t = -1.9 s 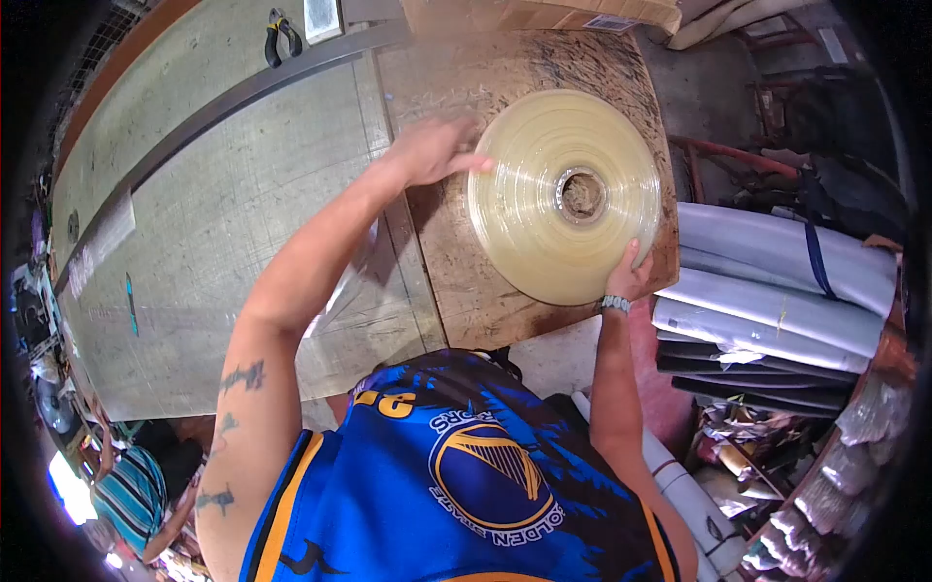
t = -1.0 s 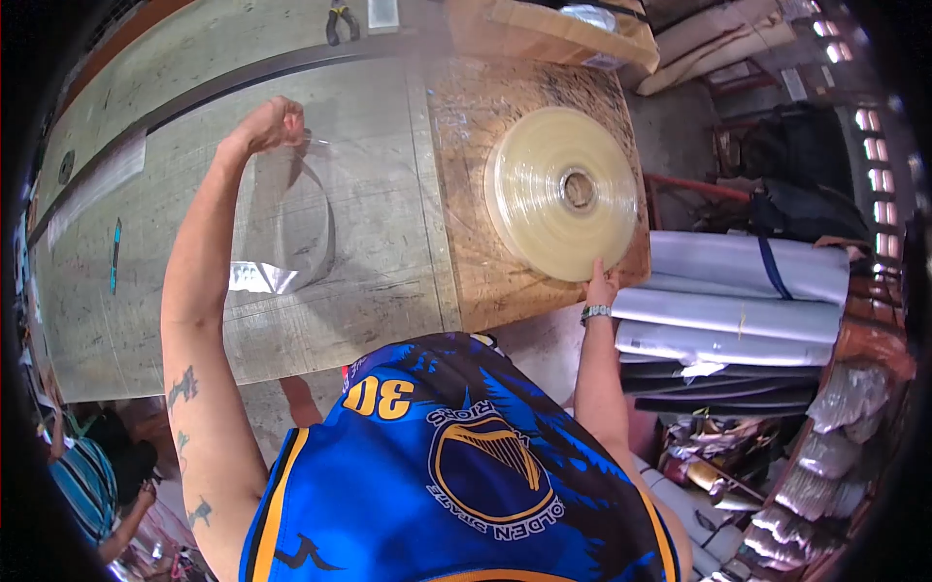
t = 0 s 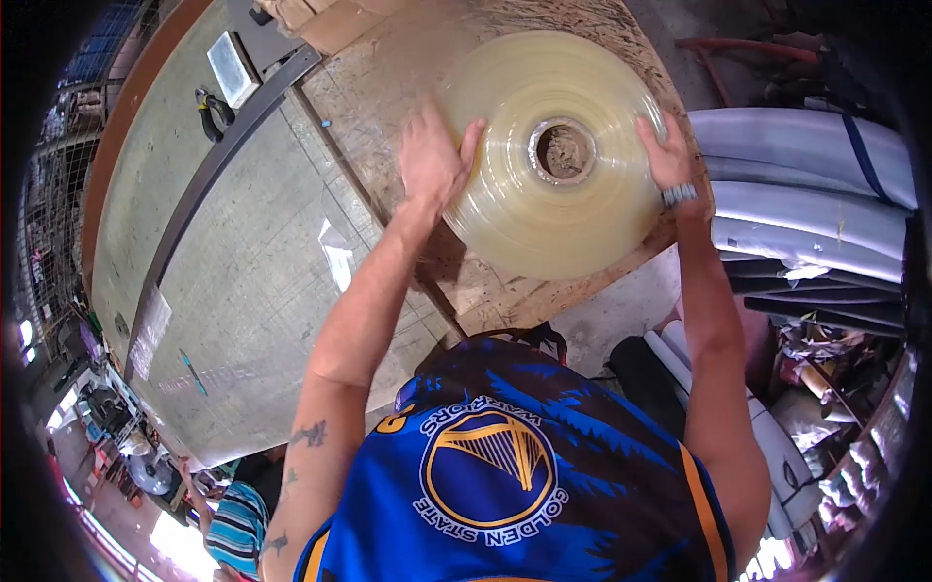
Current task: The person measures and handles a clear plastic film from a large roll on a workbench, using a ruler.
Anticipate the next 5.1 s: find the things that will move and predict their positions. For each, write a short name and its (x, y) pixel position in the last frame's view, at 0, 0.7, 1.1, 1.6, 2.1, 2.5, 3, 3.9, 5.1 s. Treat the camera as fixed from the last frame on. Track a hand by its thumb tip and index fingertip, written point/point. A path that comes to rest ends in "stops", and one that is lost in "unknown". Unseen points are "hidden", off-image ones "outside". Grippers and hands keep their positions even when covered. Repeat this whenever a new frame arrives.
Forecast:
unrolled strip of clear plastic film: (335, 262) (324, 313) (288, 320) (288, 302) (288, 302) (288, 302) (288, 302) (289, 292) (272, 276)
left hand: (482, 124)/(425, 94) (370, 241)/(364, 213) (252, 272)/(246, 258) (212, 264)/(198, 255) (474, 149)/(410, 147) (507, 91)/(458, 55) (409, 220)/(380, 179) (198, 290)/(194, 276) (502, 98)/(470, 44)
right hand: (640, 119)/(652, 110) (635, 202)/(648, 195) (637, 198)/(658, 194) (669, 178)/(682, 180) (624, 97)/(637, 83) (647, 182)/(651, 176) (629, 216)/(646, 211) (608, 256)/(638, 240) (633, 156)/(654, 149)

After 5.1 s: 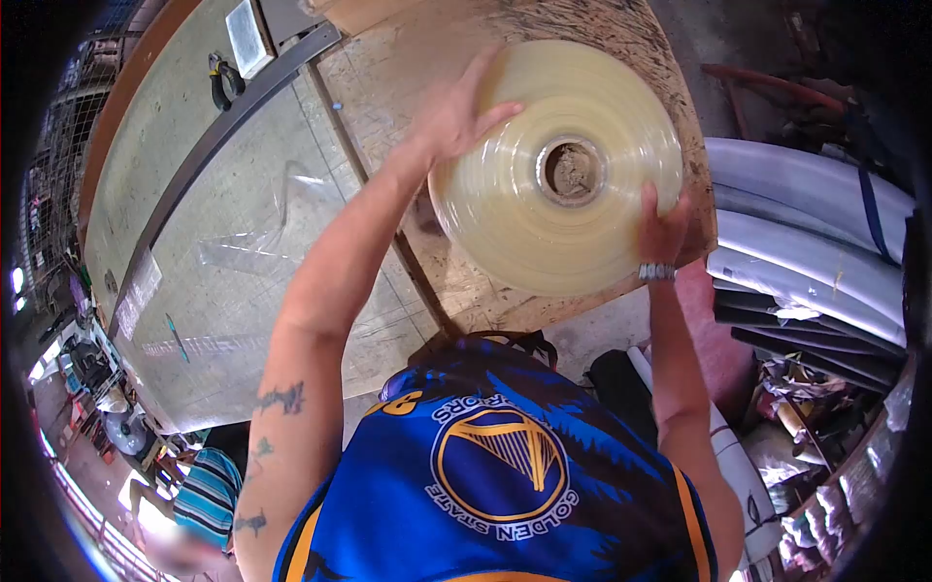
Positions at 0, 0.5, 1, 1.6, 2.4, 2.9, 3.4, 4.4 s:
unrolled strip of clear plastic film: (269, 255) (269, 255) (268, 275) (291, 265) (258, 272) (258, 272) (252, 321) (257, 285)
left hand: (522, 107)/(498, 46) (418, 206)/(392, 147) (300, 259)/(299, 253) (210, 257)/(209, 251) (484, 181)/(415, 168) (541, 85)/(514, 46) (416, 268)/(399, 239) (188, 263)/(187, 261)
right hand: (645, 183)/(667, 178) (638, 216)/(660, 220) (637, 212)/(666, 224) (640, 206)/(675, 220) (627, 122)/(660, 96) (629, 220)/(660, 223) (611, 235)/(639, 249) (614, 232)/(656, 248)

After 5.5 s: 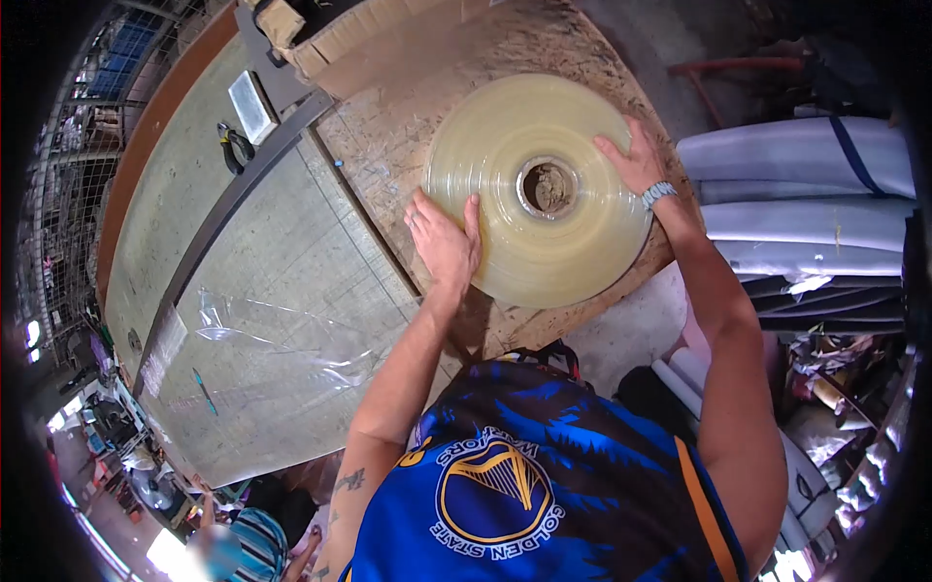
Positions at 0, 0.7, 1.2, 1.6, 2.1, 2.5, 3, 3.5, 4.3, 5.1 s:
unrolled strip of clear plastic film: (284, 335) (284, 335) (286, 365) (280, 343) (308, 332) (271, 331) (271, 331) (271, 331) (273, 348) (253, 368)
left hand: (475, 200)/(415, 189) (469, 138)/(447, 115) (312, 320)/(314, 317) (231, 314)/(233, 308) (222, 291)/(218, 280) (465, 194)/(421, 203) (487, 133)/(450, 108) (437, 230)/(383, 187) (237, 331)/(227, 323) (397, 262)/(369, 238)
right hand: (598, 139)/(623, 117) (611, 226)/(638, 230) (611, 222)/(640, 233) (611, 218)/(645, 232) (628, 217)/(657, 213) (597, 133)/(629, 107) (618, 198)/(646, 196) (605, 228)/(638, 239) (610, 221)/(653, 236) (621, 151)/(651, 130)

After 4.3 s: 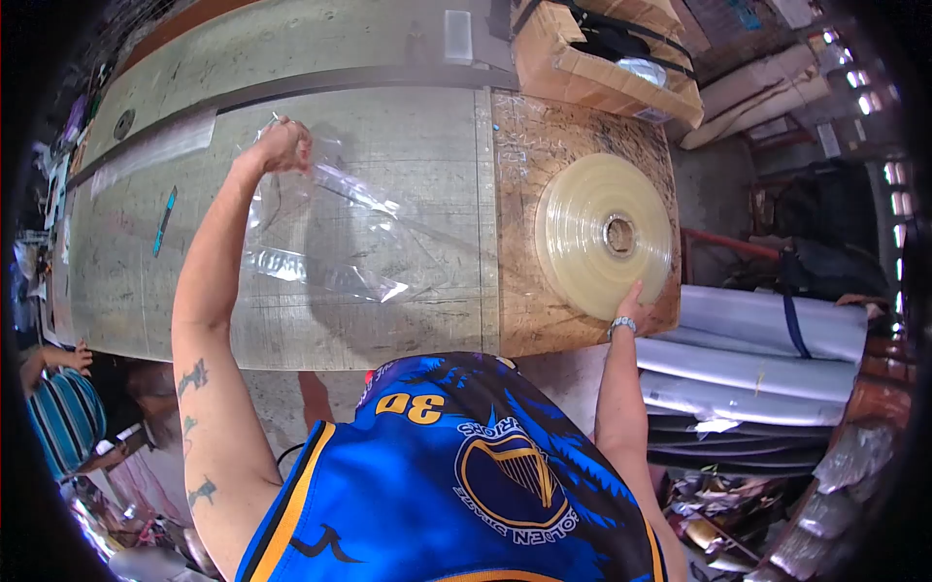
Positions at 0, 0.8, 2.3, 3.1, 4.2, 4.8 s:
unrolled strip of clear plastic film: (335, 211) (360, 193) (343, 200) (345, 207) (328, 215) (328, 215)
left hand: (301, 171)/(298, 157) (550, 208)/(518, 185) (464, 253)/(467, 245) (270, 141)/(271, 149) (619, 182)/(591, 168) (541, 247)/(525, 212)
right hand: (639, 279)/(653, 306) (663, 241)/(679, 241) (637, 280)/(644, 303) (638, 280)/(652, 301) (650, 263)/(659, 264) (650, 268)/(651, 293)

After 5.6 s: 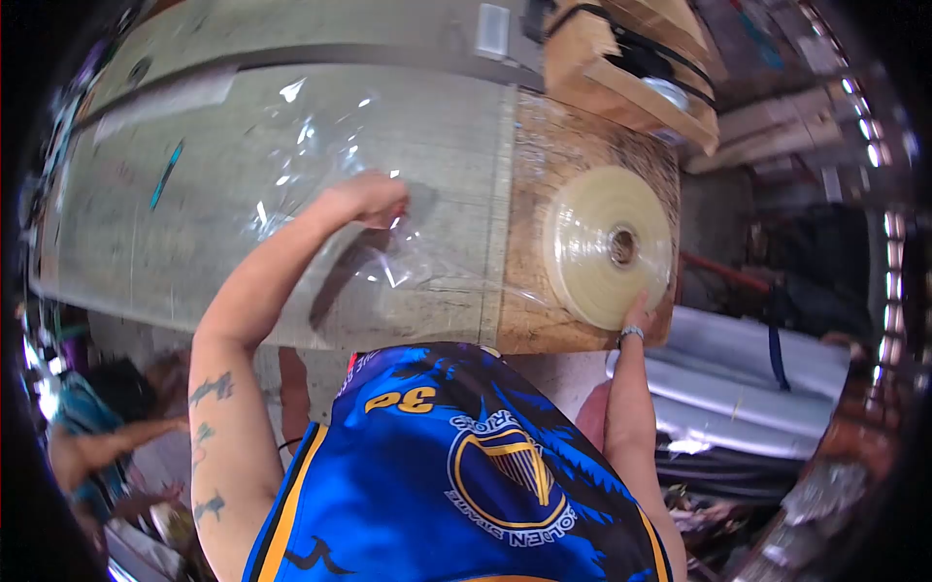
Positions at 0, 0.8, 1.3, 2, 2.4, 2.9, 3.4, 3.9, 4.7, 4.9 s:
unrolled strip of clear plastic film: (342, 182) (380, 204) (555, 137) (555, 137) (423, 165) (336, 180) (366, 182) (381, 195) (349, 194) (353, 188)
left hand: (386, 217)/(395, 211) (316, 96)/(315, 76) (597, 214)/(568, 180) (639, 197)/(632, 167) (524, 258)/(523, 241) (399, 199)/(403, 187) (421, 219)/(424, 208) (521, 306)/(528, 262) (328, 143)/(328, 132) (318, 127)/(323, 109)
right hand: (645, 289)/(650, 303) (657, 295)/(665, 307) (657, 225)/(669, 221) (652, 285)/(654, 292) (651, 287)/(649, 297) (647, 286)/(651, 304) (645, 290)/(649, 304) (643, 293)/(653, 310) (642, 292)/(648, 306) (652, 295)/(657, 308)

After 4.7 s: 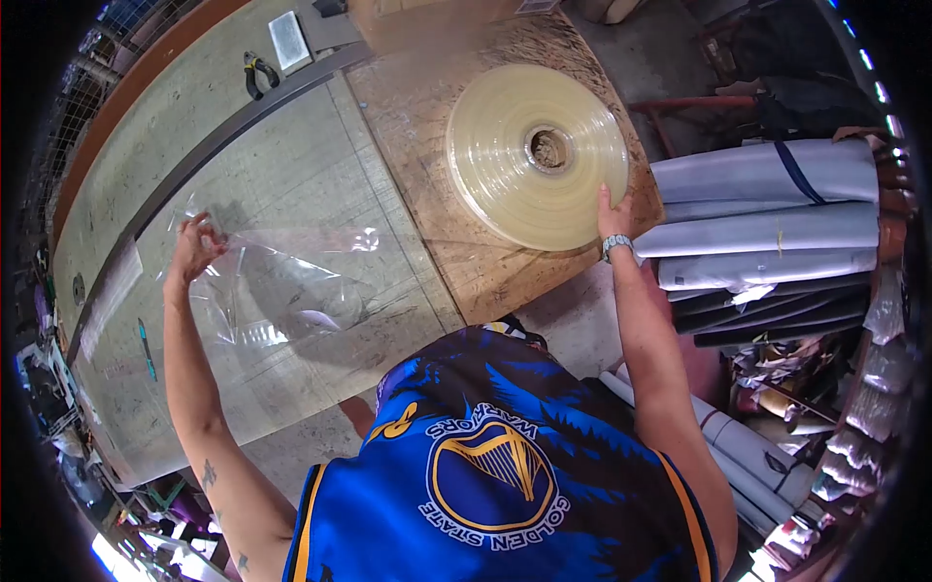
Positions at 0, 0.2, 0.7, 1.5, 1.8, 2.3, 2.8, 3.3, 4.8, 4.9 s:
unrolled strip of clear plastic film: (262, 276) (264, 267) (255, 277) (255, 277) (255, 277) (238, 283) (247, 265) (248, 279) (250, 258) (250, 258)
left hand: (219, 252)/(214, 243) (204, 246)/(198, 229) (490, 135)/(438, 129) (519, 84)/(496, 68) (425, 223)/(400, 188) (355, 297)/(336, 266) (288, 263)/(284, 253) (217, 242)/(217, 240) (491, 103)/(461, 93) (498, 94)/(470, 83)
right hand: (600, 184)/(620, 191) (614, 181)/(632, 188) (589, 105)/(600, 95) (611, 172)/(627, 183) (608, 169)/(626, 185) (605, 167)/(631, 182) (620, 242)/(644, 238) (617, 246)/(630, 240) (603, 148)/(617, 147) (606, 161)/(623, 161)

